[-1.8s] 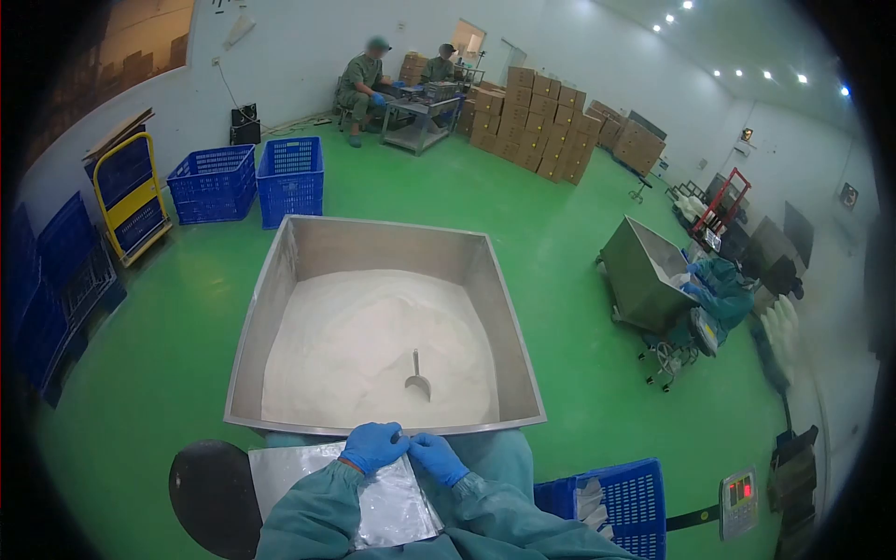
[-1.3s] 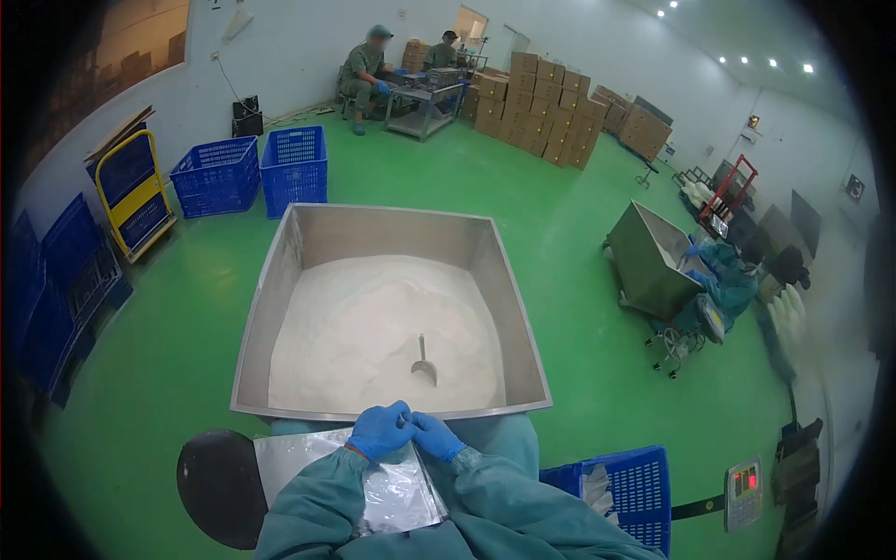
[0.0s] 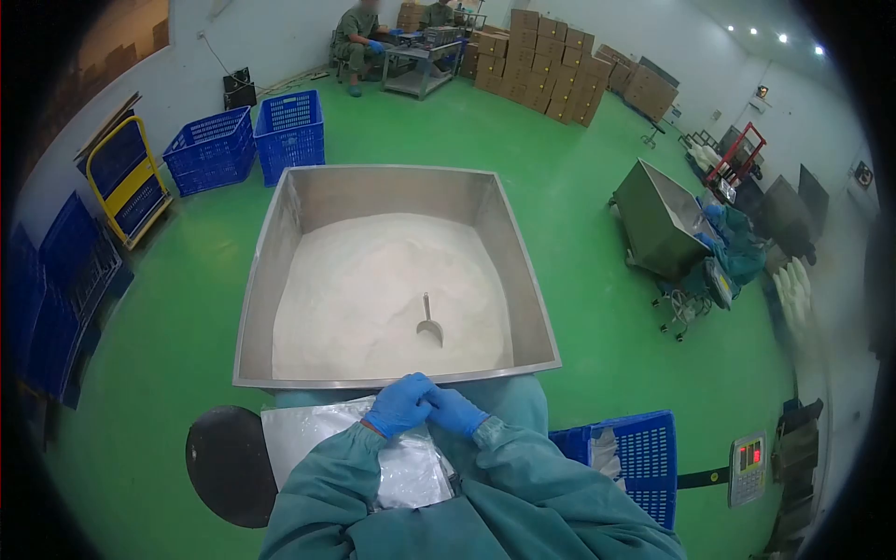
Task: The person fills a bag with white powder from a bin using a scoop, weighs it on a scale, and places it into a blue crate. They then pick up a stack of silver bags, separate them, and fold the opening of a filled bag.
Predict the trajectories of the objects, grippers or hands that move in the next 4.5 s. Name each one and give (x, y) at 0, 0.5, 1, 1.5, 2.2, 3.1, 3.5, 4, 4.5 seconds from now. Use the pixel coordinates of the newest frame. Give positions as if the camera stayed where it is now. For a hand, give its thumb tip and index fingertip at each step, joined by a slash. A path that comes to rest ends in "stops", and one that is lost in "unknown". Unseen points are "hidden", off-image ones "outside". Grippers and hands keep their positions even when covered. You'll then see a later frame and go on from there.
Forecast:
stack of silver foil bags: (392, 462) (396, 465) (395, 465) (388, 468) (394, 465) (397, 468) (404, 475) (389, 472) (388, 469)
left hand: (426, 402)/(433, 392) (428, 409)/(425, 405) (431, 408)/(421, 408) (426, 410)/(415, 414) (406, 382)/(399, 391) (436, 392)/(424, 410) (447, 395)/(431, 409) (423, 428)/(420, 412) (418, 413)/(422, 401)
right hand: (419, 405)/(417, 398) (424, 406)/(422, 406) (420, 421)/(413, 416) (414, 422)/(415, 421) (414, 423)/(400, 414) (423, 459)/(436, 458) (430, 462)/(440, 460) (451, 467)/(460, 456) (444, 448)/(454, 442)

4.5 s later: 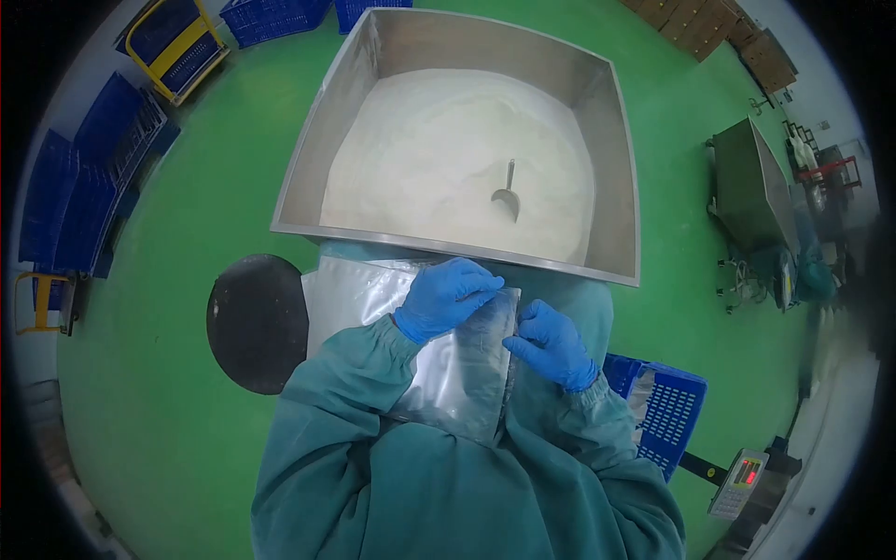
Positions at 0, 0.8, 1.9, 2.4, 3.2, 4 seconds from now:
stack of silver foil bags: (437, 357) (426, 358) (425, 361) (425, 352) (415, 345) (385, 332)
wrapped stack of silver foil bags: (343, 297) (343, 297) (343, 297) (343, 297) (343, 297) (355, 313)
clear plastic wrapper: (458, 357) (455, 371) (446, 364) (449, 355) (432, 345) (400, 328)
left hand: (491, 295)/(500, 282) (483, 327)/(490, 319) (462, 302)/(461, 272) (459, 301)/(482, 269) (418, 289)/(401, 287) (314, 332)/(312, 318)
right hand: (509, 346)/(522, 341) (531, 303)/(521, 322) (486, 341)/(498, 338) (489, 357)/(498, 333) (500, 305)/(496, 297) (459, 321)/(457, 303)

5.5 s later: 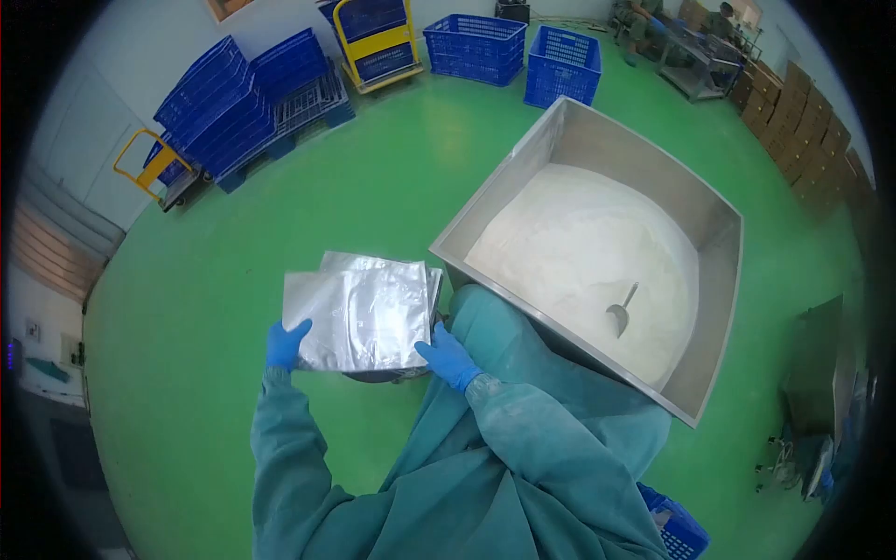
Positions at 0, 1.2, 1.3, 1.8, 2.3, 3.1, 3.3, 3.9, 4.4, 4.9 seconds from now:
stack of silver foil bags: (357, 319) (503, 352) (463, 383) (508, 389) (520, 394) (522, 396) (520, 383) (519, 374) stops
clear plastic wrapper: (371, 319) (499, 344) (465, 377) (511, 384) (524, 394) (530, 399) (538, 400) (537, 378) stops
left hand: (309, 323)/(298, 320) (458, 282)/(453, 255) (494, 284)/(491, 282) (536, 288)/(523, 315) (555, 306)/(543, 326) (569, 330)/(555, 333) (573, 377)/(558, 369) (552, 408)/(541, 407) (548, 406)/(542, 401) (546, 404)/(544, 399)
right hand: (415, 346)/(435, 322) (529, 402)/(519, 389) (534, 398)/(520, 392) (526, 425)/(536, 425) (541, 423)/(543, 428) (565, 410)/(569, 410) (562, 408)/(561, 411) stops

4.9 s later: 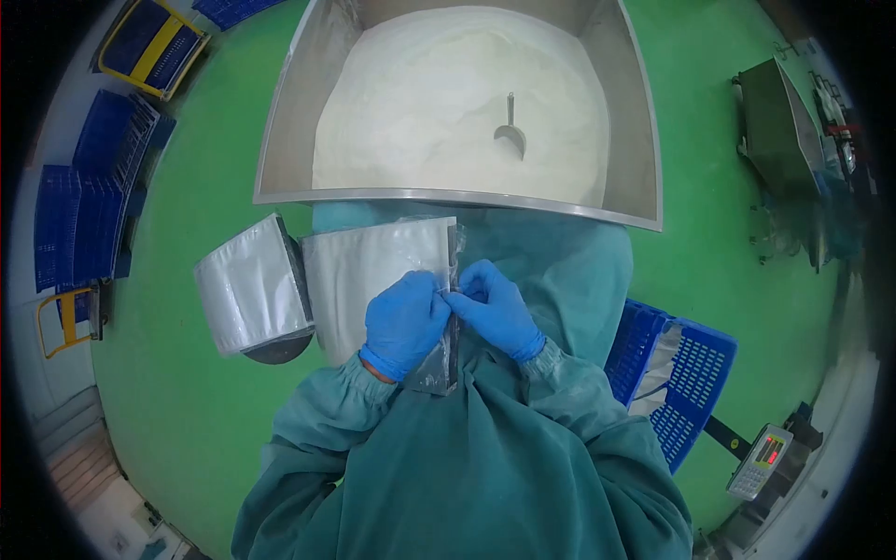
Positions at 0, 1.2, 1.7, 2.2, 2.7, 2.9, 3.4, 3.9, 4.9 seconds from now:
stack of silver foil bags: (382, 284) (386, 291) (397, 283) (446, 317) (461, 320) (449, 324) (464, 407) (598, 397) (489, 437)
clear plastic wrapper: (406, 269) (412, 285) (408, 270) (441, 300) (455, 313) (443, 317) (438, 460) (568, 392) (531, 377)
left hand: (436, 297)/(432, 292) (429, 351)/(430, 339) (426, 386)/(442, 386) (435, 445)/(416, 427) (401, 444)/(400, 405) (408, 468)/(417, 429) outside/(333, 558) (246, 424)/(247, 414) (552, 239)/(564, 196)
right hand: (452, 293)/(463, 297) (461, 305)/(467, 302) (482, 418)/(458, 345) (524, 494)/(470, 416) (501, 429)/(459, 385) (510, 453)/(473, 421) (580, 539)/(596, 536) (651, 536)/(651, 516) (560, 495)/(554, 490)

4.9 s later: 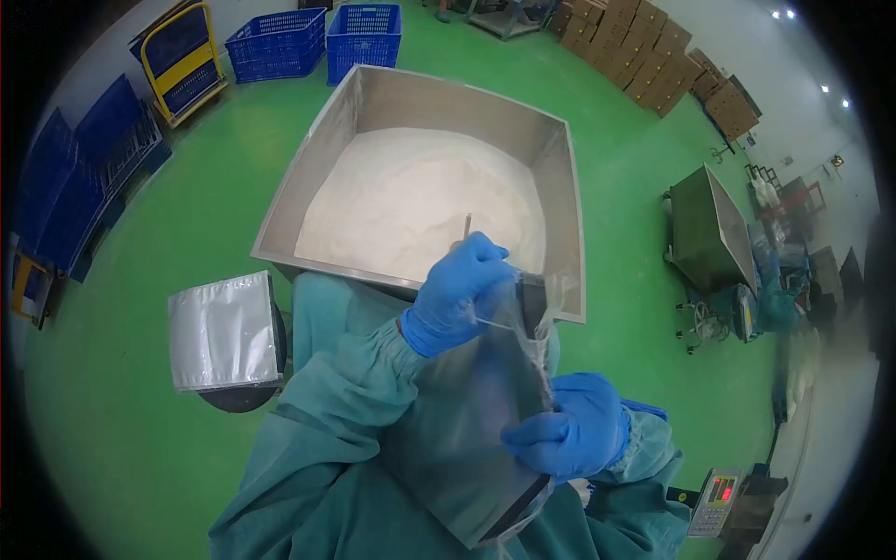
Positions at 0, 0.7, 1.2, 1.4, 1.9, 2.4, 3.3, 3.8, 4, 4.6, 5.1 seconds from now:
stack of silver foil bags: (469, 420) (405, 402) (394, 403) (418, 398) (392, 373) (462, 366) (503, 356) (508, 357) (508, 353) (516, 357) (498, 345)
clear plastic wrapper: (497, 371) (445, 353) (412, 366) (422, 354) (367, 352) (336, 362) (292, 405) hidden hidden hidden hidden
left hand: (506, 295)/(515, 265) (521, 317)/(484, 308) (444, 326)/(448, 327) (450, 325)/(446, 331) (393, 303)/(374, 308) (343, 341)/(339, 328) (305, 436)/(302, 432) (338, 342)/(333, 347) (351, 282)/(347, 285) (351, 274)/(346, 273) (309, 378)/(300, 374)
right hand: (528, 466)/(523, 451) (456, 466)/(445, 461) (466, 457)/(451, 417) (484, 401)/(484, 356) (450, 348)/(450, 329) (536, 377)/(544, 341) (586, 350)/(588, 341) (584, 361)/(579, 368) (579, 361)/(575, 373) (571, 369)/(581, 383) (558, 358)/(562, 356)

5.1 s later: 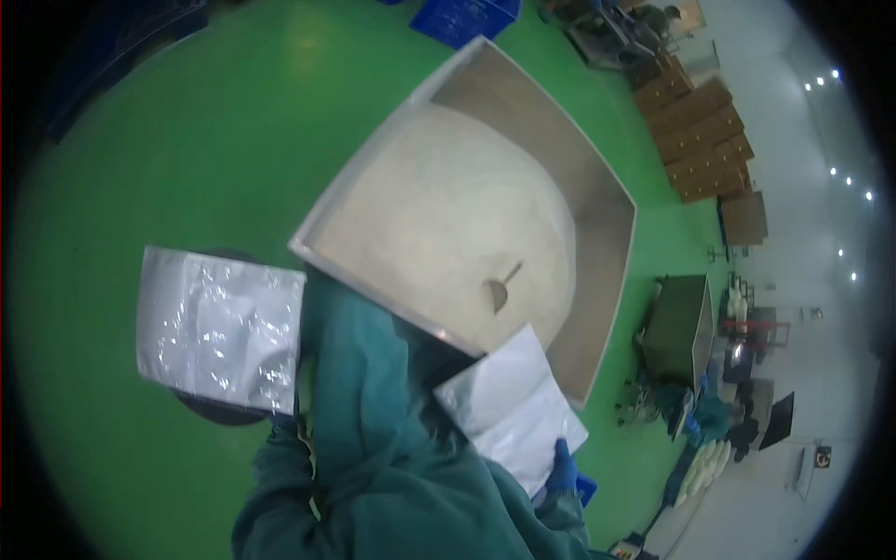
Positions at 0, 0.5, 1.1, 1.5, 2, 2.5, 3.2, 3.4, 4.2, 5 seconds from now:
stack of silver foil bags: (512, 413) (580, 450) (258, 466) (227, 362) (250, 383) (252, 398) stops
single silver foil bag: hidden hidden hidden hidden hidden (221, 344) (210, 335) (222, 346) (540, 342) (567, 300)
left hand: (299, 377)/(288, 367) (443, 499)/(447, 452) (180, 443)/(184, 431) (198, 381)/(173, 392) (300, 368)/(279, 366) (265, 357)/(253, 365) (261, 333)/(260, 350) (276, 357)/(268, 365) (552, 390)/(555, 380) (482, 292)/(488, 283)
right hand: (560, 443)/(558, 436) (628, 473)/(639, 458) (598, 430)/(604, 415) (523, 419)/(521, 406) (531, 359)/(527, 359) (534, 361)/(530, 364) (533, 360)/(528, 363) (538, 360)/(531, 363) (559, 385)/(577, 362) (626, 345)/(618, 330)

